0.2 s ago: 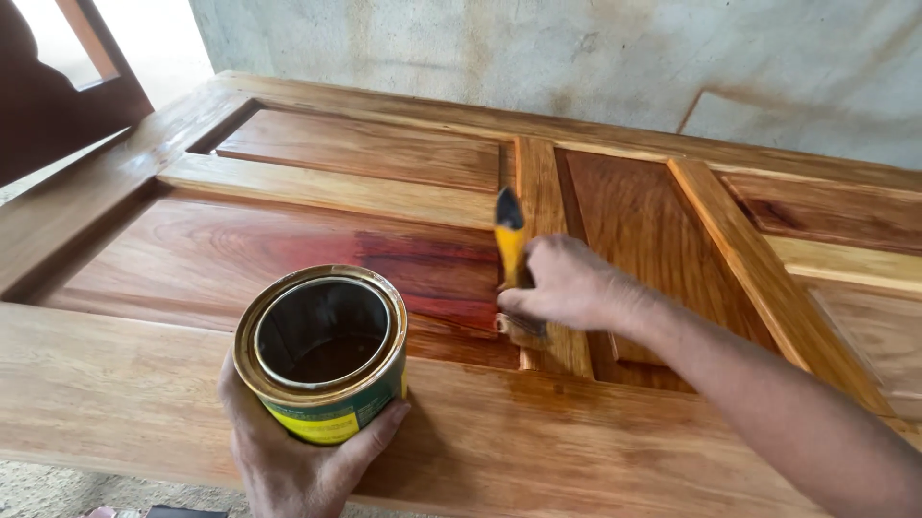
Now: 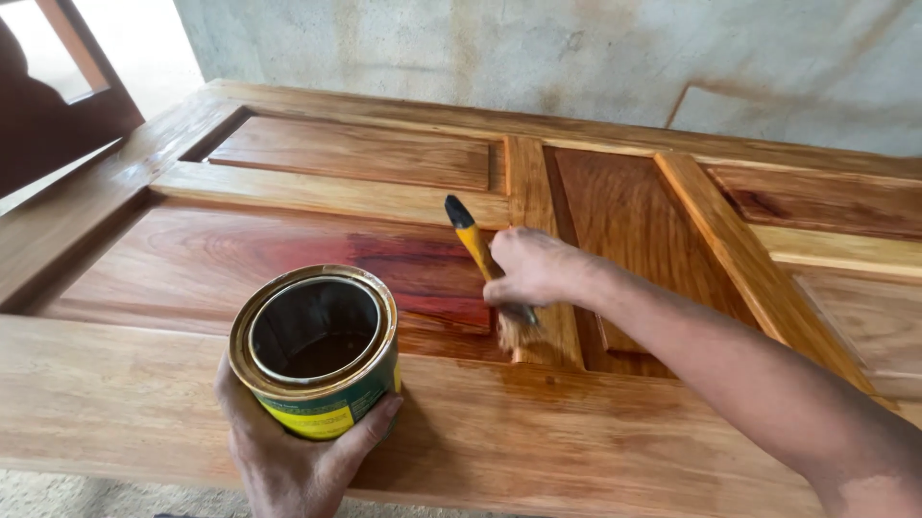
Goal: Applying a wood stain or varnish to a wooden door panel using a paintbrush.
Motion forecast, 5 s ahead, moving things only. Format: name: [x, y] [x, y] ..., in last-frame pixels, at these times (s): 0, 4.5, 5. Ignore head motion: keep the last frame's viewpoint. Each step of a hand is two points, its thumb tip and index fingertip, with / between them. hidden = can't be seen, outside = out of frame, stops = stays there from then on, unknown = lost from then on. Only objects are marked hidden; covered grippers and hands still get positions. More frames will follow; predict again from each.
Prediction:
yellow-handled paintbrush: [487, 270] [863, 270] [777, 207]
right hand: [486, 301]/[511, 300] [839, 289]/[846, 283] [759, 226]/[750, 230]

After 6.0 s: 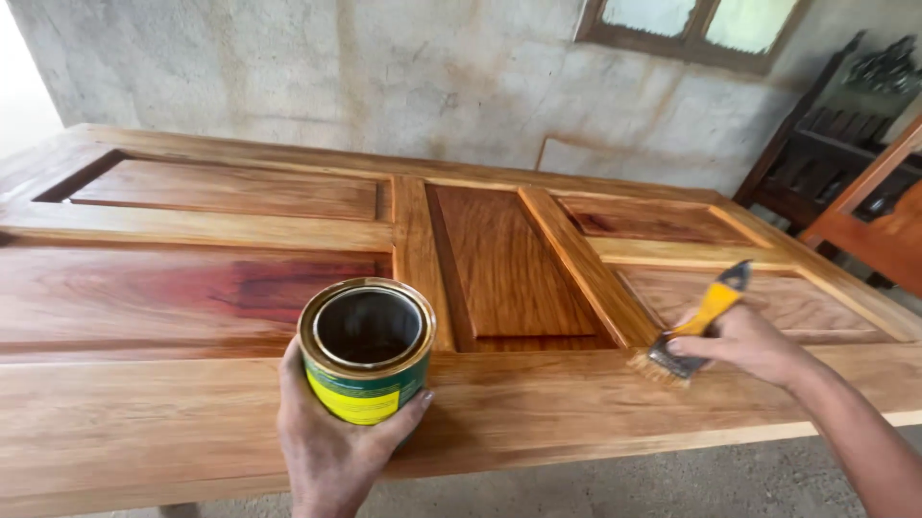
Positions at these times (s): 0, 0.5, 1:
green and yellow varnish can: [366, 350] [230, 393] [231, 365]
yellow-handled paintbrush: [697, 322] [527, 323] [742, 340]
left hand: [422, 392]/[316, 322] [287, 441]/[146, 357] [279, 423]/[147, 345]
right hand: [666, 349]/[668, 339] [502, 337]/[509, 341] [699, 352]/[715, 356]

